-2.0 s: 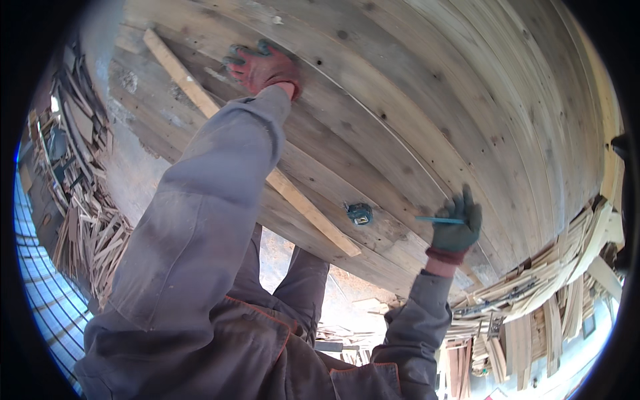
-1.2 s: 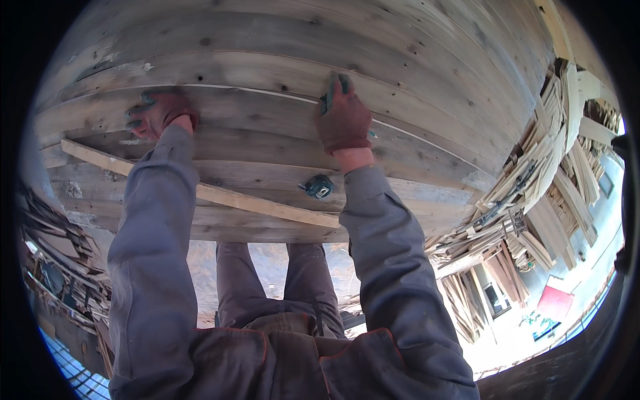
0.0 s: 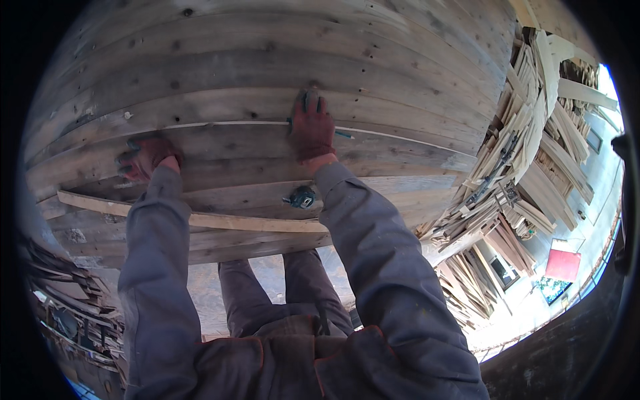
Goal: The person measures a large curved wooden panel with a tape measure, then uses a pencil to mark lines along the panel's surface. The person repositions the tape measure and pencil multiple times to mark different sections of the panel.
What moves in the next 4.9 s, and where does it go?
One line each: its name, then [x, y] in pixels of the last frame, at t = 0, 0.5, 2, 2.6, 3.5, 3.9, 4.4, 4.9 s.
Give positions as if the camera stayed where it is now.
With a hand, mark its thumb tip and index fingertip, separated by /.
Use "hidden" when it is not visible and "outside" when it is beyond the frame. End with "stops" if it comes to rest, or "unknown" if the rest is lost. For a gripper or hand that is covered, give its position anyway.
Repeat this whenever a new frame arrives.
green pencil: [338, 133] [340, 135] [244, 120] [245, 114] [27, 169] [27, 168] hidden [55, 150]
left hand: [135, 146]/[126, 159] [140, 160]/[128, 169] [155, 130]/[141, 149] [89, 149]/[78, 161] [100, 141]/[90, 151] [105, 139]/[91, 151] [104, 141]/[91, 152] [99, 144]/[85, 157]
right hand: [297, 122]/[302, 93] [302, 125]/[306, 99] [267, 88]/[248, 106] [266, 84]/[240, 101] [28, 165]/[28, 159] unknown

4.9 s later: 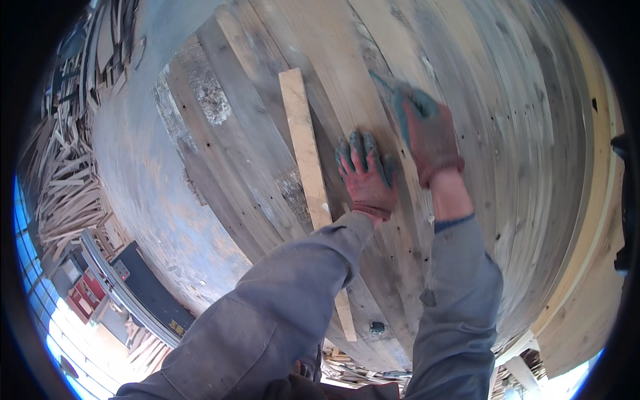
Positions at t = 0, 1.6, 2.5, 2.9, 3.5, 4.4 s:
green pencil: [390, 87] [436, 307] [437, 303] [428, 288] [432, 314] [432, 335]
left hand: [390, 164]/[367, 136] [382, 131]/[351, 107] [428, 264]/[433, 252] [428, 264]/[431, 252] stops
right hand: [402, 100]/[402, 96] [445, 315]/[441, 309] [442, 304]/[441, 297] [433, 291]/[432, 286] [438, 318]/[438, 313] [438, 336]/[437, 332]

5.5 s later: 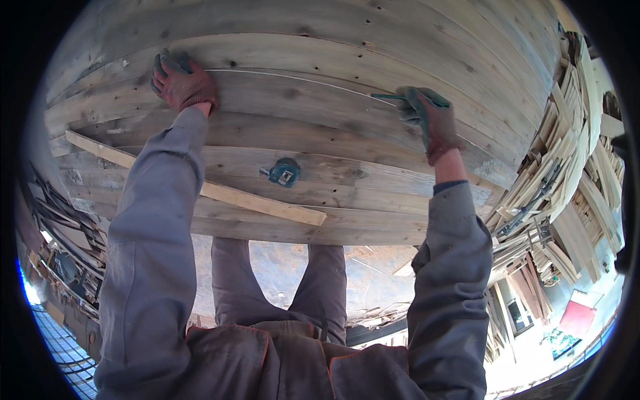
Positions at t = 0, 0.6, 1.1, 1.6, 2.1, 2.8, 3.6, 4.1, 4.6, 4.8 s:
green pencil: [402, 98] [388, 96] [476, 140] [463, 133] [514, 166] [523, 177] [520, 173] [522, 175] [523, 176] [532, 179]
left hand: [194, 55]/[165, 51] [354, 76]/[329, 53] [345, 75]/[325, 49] [342, 72]/[324, 48] stops
right hand: [417, 92]/[408, 90] [399, 92]/[393, 90] [474, 131]/[467, 130] [465, 130]/[461, 127] [511, 158]/[508, 157] [521, 170]/[519, 170] [516, 168]/[516, 170] [451, 130]/[450, 134] [525, 168]/[519, 169] [529, 171]/[524, 174]

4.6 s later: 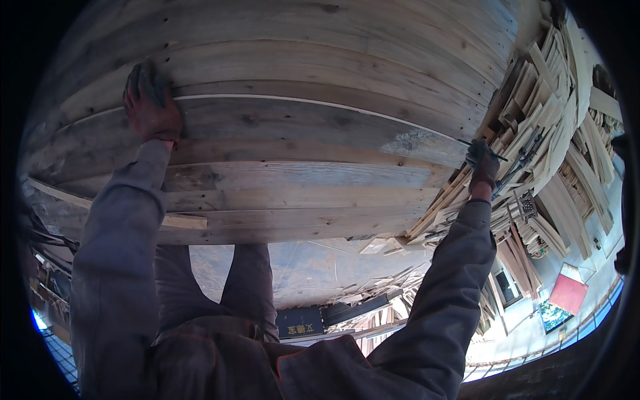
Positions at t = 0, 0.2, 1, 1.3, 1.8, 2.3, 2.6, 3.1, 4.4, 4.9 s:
green pencil: [480, 150] [497, 153] [295, 90] [221, 77] [147, 75] [52, 108] hidden hidden hidden [101, 95]
left hand: [166, 80]/[147, 62] [166, 79]/[147, 62] [186, 78]/[157, 62] [163, 104]/[135, 87] [50, 162]/[40, 158] [59, 158]/[53, 149] [55, 161]/[50, 150] [58, 160]/[55, 150] [56, 159]/[50, 149] [55, 159]/[47, 151]
right hand: [482, 140]/[474, 141] [491, 143]/[486, 147] [284, 86]/[303, 86] [203, 76]/[232, 77] [135, 82]/[156, 77] [51, 118]/[58, 108] unknown

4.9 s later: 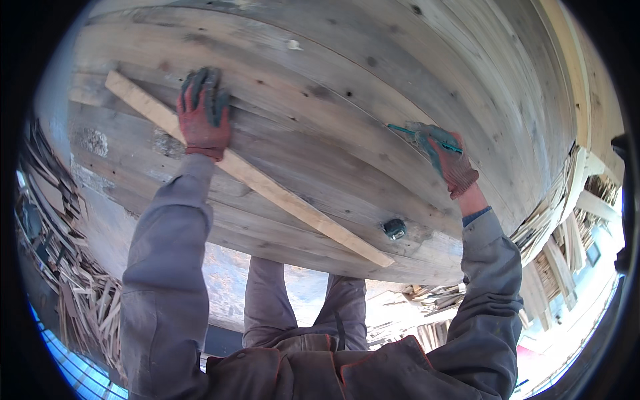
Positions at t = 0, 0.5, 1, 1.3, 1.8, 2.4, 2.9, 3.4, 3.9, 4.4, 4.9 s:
green pencil: [424, 138] [461, 181] [477, 198] [456, 191] [397, 157] [405, 201] [340, 308] [329, 303] [333, 299] [336, 295] [339, 291]
long weathered gray-brown wooden plank: [345, 122] [345, 122] [345, 122] [345, 122] [348, 122] [343, 146] [275, 280] [280, 294] [268, 267] stops
left hand: [221, 100]/[213, 75] [216, 90]/[209, 68] [217, 89]/[210, 67] [221, 92]/[212, 68] [234, 91]/[222, 62] [241, 126]/[265, 79] [217, 286]/[230, 258] [219, 301]/[226, 279] [229, 261]/[230, 244] [227, 254]/[234, 243] [224, 257]/[230, 247]
right hand: [425, 136]/[430, 132] [463, 183]/[466, 178] [482, 200]/[483, 197] [443, 194]/[458, 172] [387, 172]/[409, 136] [392, 209]/[425, 174] [330, 313]/[351, 286] [315, 301]/[317, 290] [309, 281]/[313, 272] [307, 293]/[319, 280] [354, 277]/[346, 279]

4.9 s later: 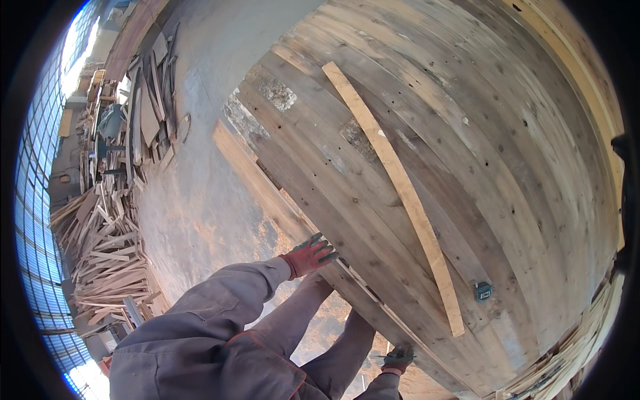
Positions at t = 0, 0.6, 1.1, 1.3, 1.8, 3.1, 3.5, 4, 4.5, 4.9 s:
green pencil: [392, 357] [381, 364] [494, 220] [477, 193] [475, 189] [481, 200] [481, 202] [483, 200] stops
left hand: [321, 263]/[335, 255] [341, 234]/[338, 206] [373, 168]/[358, 146] [372, 168]/[356, 147] [365, 171]/[346, 151] [375, 188]/[356, 166] [378, 190]/[358, 170] [376, 193]/[353, 171] [374, 187]/[353, 166] unknown
right hand: [414, 346]/[405, 347] [399, 345]/[392, 346] [491, 230]/[494, 217] [467, 204]/[473, 188] [461, 207]/[468, 192] [468, 208]/[477, 191] stops

